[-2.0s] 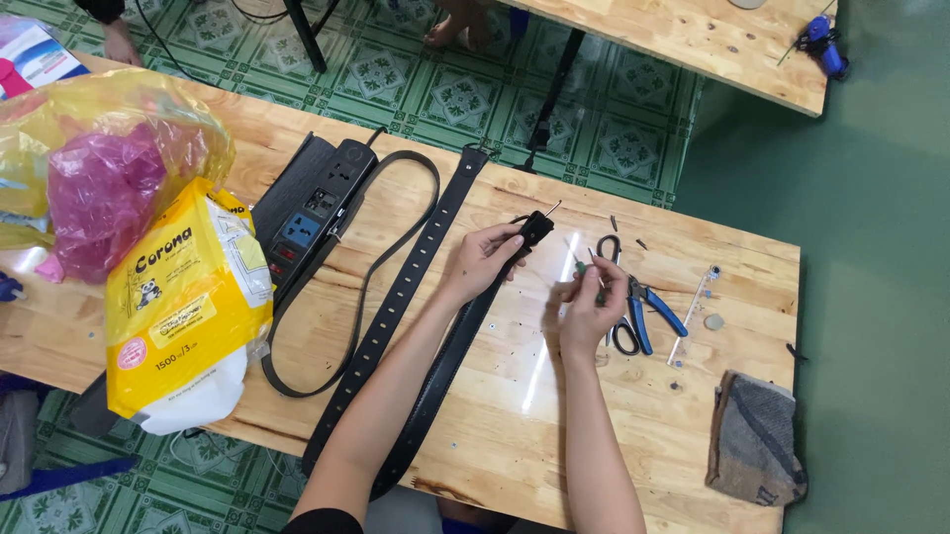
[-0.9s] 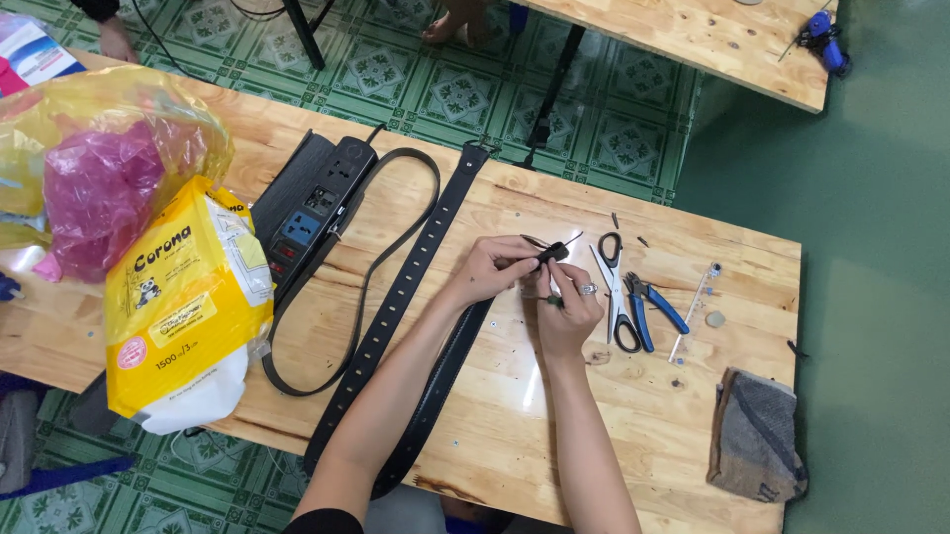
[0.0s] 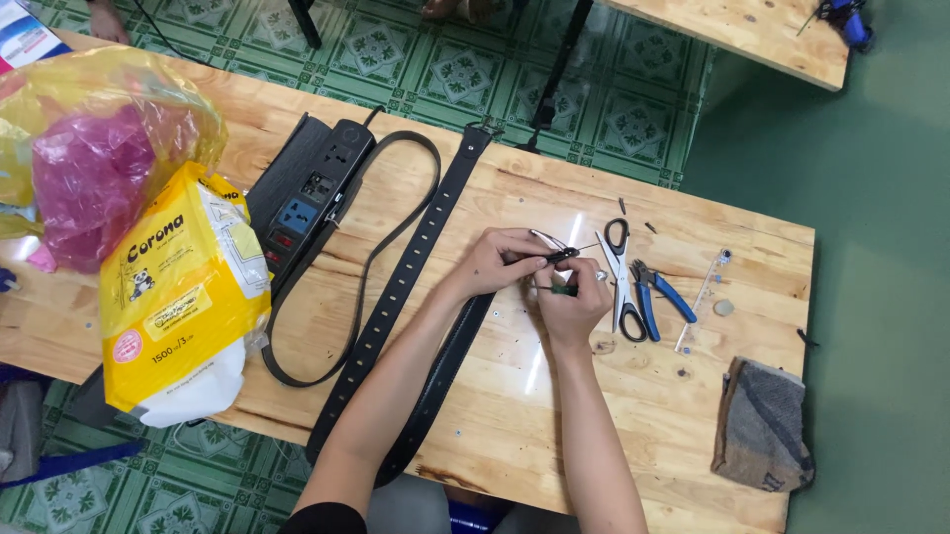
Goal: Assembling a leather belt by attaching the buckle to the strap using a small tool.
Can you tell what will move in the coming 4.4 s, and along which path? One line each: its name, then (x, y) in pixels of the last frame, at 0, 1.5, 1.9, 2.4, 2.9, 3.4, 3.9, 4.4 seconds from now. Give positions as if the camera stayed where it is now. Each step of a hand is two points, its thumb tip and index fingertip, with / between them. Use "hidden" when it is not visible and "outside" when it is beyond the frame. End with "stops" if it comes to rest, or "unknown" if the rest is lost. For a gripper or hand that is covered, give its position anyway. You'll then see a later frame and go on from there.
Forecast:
black leather belt strap: (441, 371) (450, 346) (445, 351) (441, 357) (448, 355) stops
small green-handled screwdriver: (561, 289) (678, 303) (677, 301) (573, 269) (591, 258) stops
metal belt buckle: (546, 240) (532, 214) (529, 216) (529, 222) (539, 231) (541, 232) stops
folded black leather buckle tab: (561, 255) (549, 224) (546, 225) (550, 234) (551, 241) (559, 237) stops
left hand: (549, 262)/(558, 255) (529, 232)/(537, 225) (526, 234)/(532, 227) (533, 240)/(539, 232) (542, 268)/(548, 240) (541, 273)/(534, 241) (544, 265)/(544, 246) (542, 262)/(545, 249)
right hand: (554, 264)/(559, 268) (663, 292)/(663, 282) (653, 287)/(663, 281) (539, 253)/(569, 221) (565, 241)/(568, 235) stops

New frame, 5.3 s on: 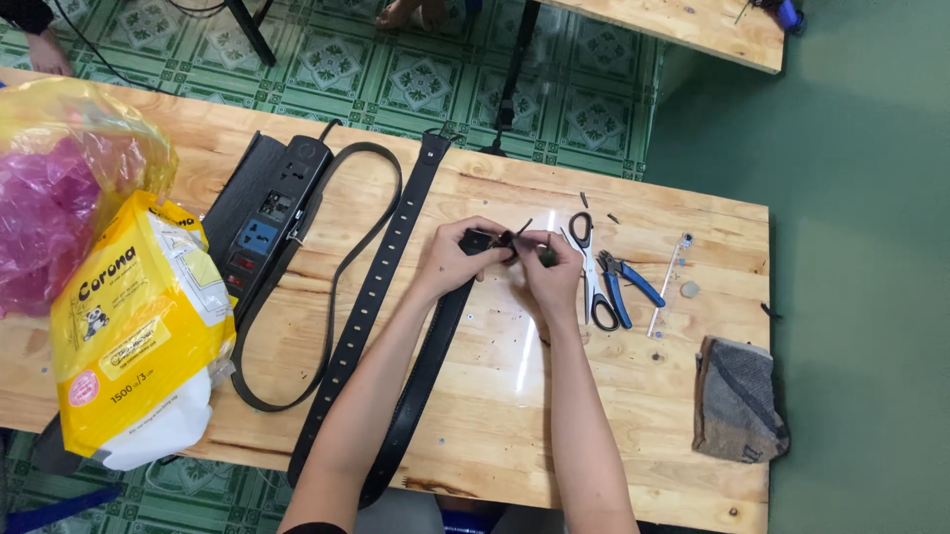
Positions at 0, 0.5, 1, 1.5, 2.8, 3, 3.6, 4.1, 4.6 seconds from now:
small green-handled screwdriver: (546, 255) (589, 276) (585, 266) (652, 279) (572, 261) (581, 259) (580, 268) (680, 286) (552, 278)
metal belt buckle: (505, 242) (503, 244) (503, 244) (503, 244) (517, 262) (512, 265) (499, 220) (498, 228) (511, 243)
folded black leather buckle tab: (514, 242) (514, 239) (513, 240) (515, 238) (537, 239) (550, 232) (550, 238) (647, 276) (617, 277)
left hand: (511, 254)/(507, 229) (500, 244)/(496, 231) (499, 244)/(496, 229) (499, 243)/(498, 230) (507, 248)/(507, 234) (504, 247)/(507, 239) (494, 236)/(504, 228) stops
right hand: (515, 239)/(518, 237) (580, 256)/(578, 251) (576, 250)/(577, 247) (624, 268)/(633, 271) (543, 245)/(543, 240) (563, 235)/(561, 231) (562, 243)/(556, 231) (667, 267)/(660, 256) (527, 251)/(536, 234)

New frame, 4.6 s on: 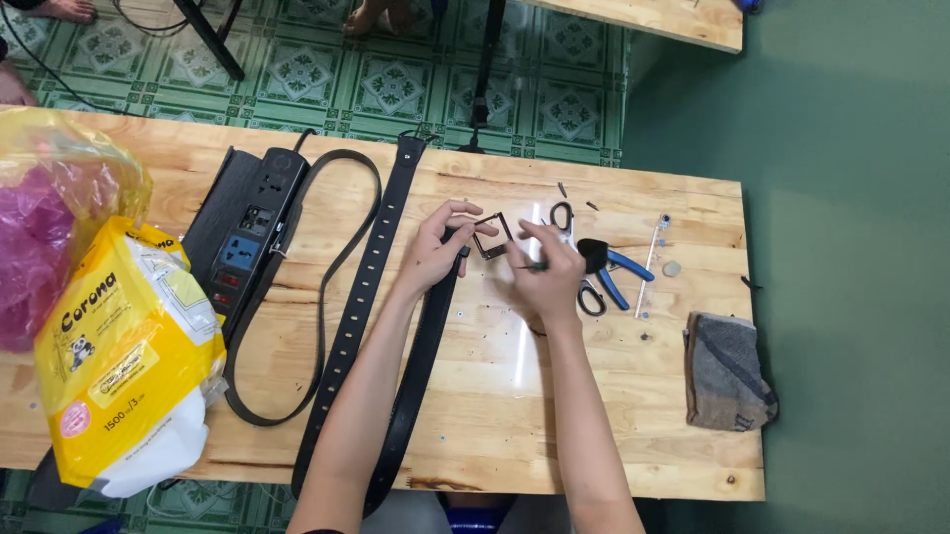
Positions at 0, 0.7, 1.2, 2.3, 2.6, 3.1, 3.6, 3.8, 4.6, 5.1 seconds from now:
black leather belt strap: (420, 366) (421, 365) (415, 365) (442, 347) (440, 342) (439, 333) (427, 356) stops
small green-handled screwdriver: (536, 267) (613, 254) (506, 267) (564, 259) (625, 260) (627, 255) (545, 257) stops
metal belt buckle: (493, 236) (623, 239) (628, 228) stops
black belt keeper loop: (457, 249) (457, 250) (459, 254) (530, 218) (610, 211) (631, 236) stops
left hand: (472, 225)/(480, 209) (453, 211)/(481, 214) (434, 218)/(474, 186) (490, 262)/(491, 244) (484, 254)/(483, 235) (475, 233)/(476, 211) (480, 257)/(492, 231) (486, 245)/(491, 213) (492, 256)/(489, 218) (488, 238)/(496, 212)
right hand: (509, 242)/(517, 225) (638, 241)/(645, 238) (469, 262)/(477, 230) (532, 225)/(544, 217) (609, 223)/(619, 224) (621, 222)/(627, 219) (511, 238)/(516, 224) (504, 238)/(513, 230) stops

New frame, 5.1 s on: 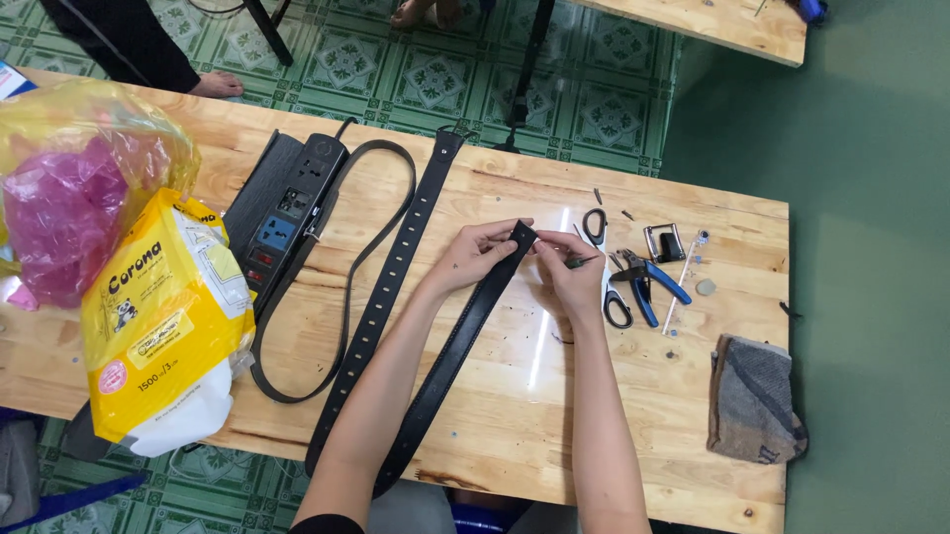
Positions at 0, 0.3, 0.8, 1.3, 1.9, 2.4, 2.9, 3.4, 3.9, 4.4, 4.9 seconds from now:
right hand: (535, 246)/(538, 233) (541, 243)/(542, 238) (545, 245)/(544, 246) (542, 240)/(540, 230) (539, 252)/(535, 251) (536, 254)/(533, 256) (547, 245)/(544, 249) (536, 248)/(535, 240) (541, 249)/(538, 247) (547, 247)/(543, 249) (550, 239)/(546, 240)

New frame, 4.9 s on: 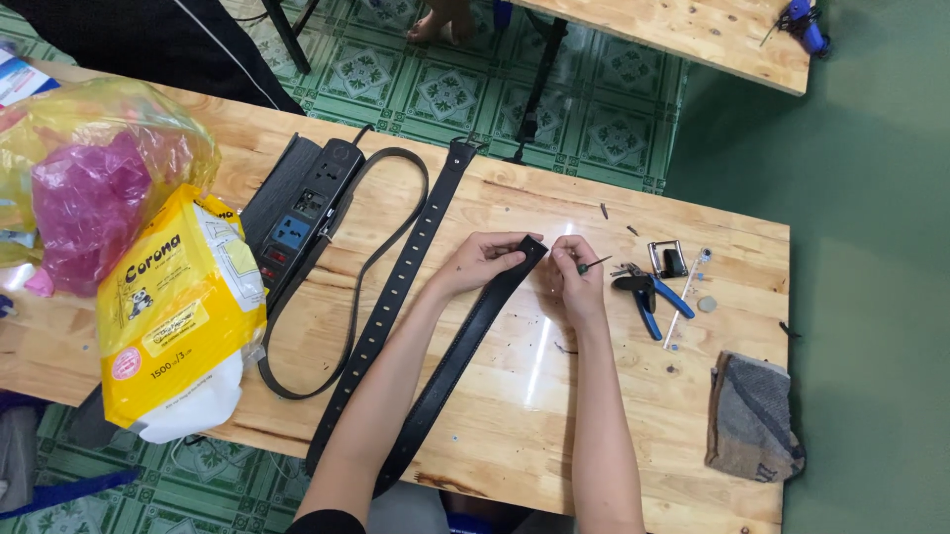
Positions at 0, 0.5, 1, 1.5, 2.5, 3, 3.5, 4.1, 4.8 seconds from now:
black leather belt strap: (456, 356) (454, 362) (454, 360) (457, 363) (486, 350) (473, 308) (474, 309) (473, 362) (471, 364)
small green-handled screwdriver: (585, 267) (584, 272) (585, 267) (586, 270) (611, 271) (574, 264) (572, 258) (595, 260) (577, 262)
left hand: (531, 255)/(539, 229) (529, 254)/(539, 232) (529, 256)/(538, 232) (534, 266)/(538, 241) (535, 298)/(545, 267) (511, 228)/(512, 205) (509, 227)/(513, 205) (524, 281)/(537, 256) (533, 296)/(547, 241)
right hand: (556, 249)/(553, 250) (548, 256)/(547, 250) (558, 252)/(553, 247) (549, 251)/(550, 248) (595, 238)/(598, 234) (549, 250)/(554, 235) (557, 241)/(555, 246) (565, 245)/(590, 219) (556, 246)/(556, 244)

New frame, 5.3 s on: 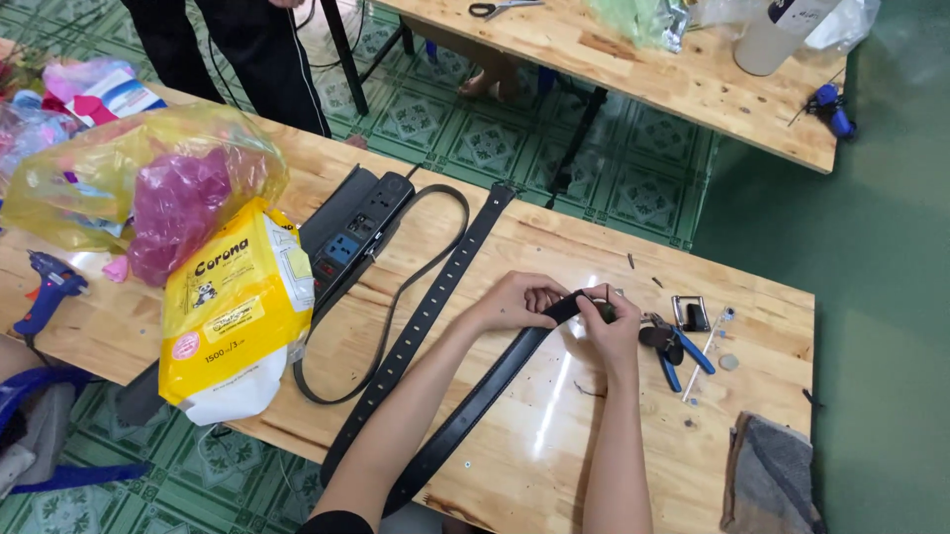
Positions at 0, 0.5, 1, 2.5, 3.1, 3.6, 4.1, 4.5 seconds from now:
black leather belt strap: (482, 395) (480, 393) (489, 378) (509, 367) (509, 360) (513, 366) (527, 370) (534, 362)
small green-handled screwdriver: (606, 310) (601, 310) (628, 314) (611, 305) (629, 303) (594, 310) (618, 303) (628, 298)
left hand: (555, 328)/(565, 297) (552, 323)/(561, 298) (554, 314)/(556, 304) (557, 334)/(567, 291) (558, 337)/(557, 315) (560, 318)/(555, 306) (560, 347)/(560, 323) (560, 344)/(561, 321)
right hand: (578, 301)/(579, 295) (581, 305)/(583, 296) (606, 294)/(654, 279) (595, 287)/(604, 275) (607, 283)/(616, 276) (567, 297)/(580, 296) (598, 284)/(604, 280) (612, 282)/(613, 284)

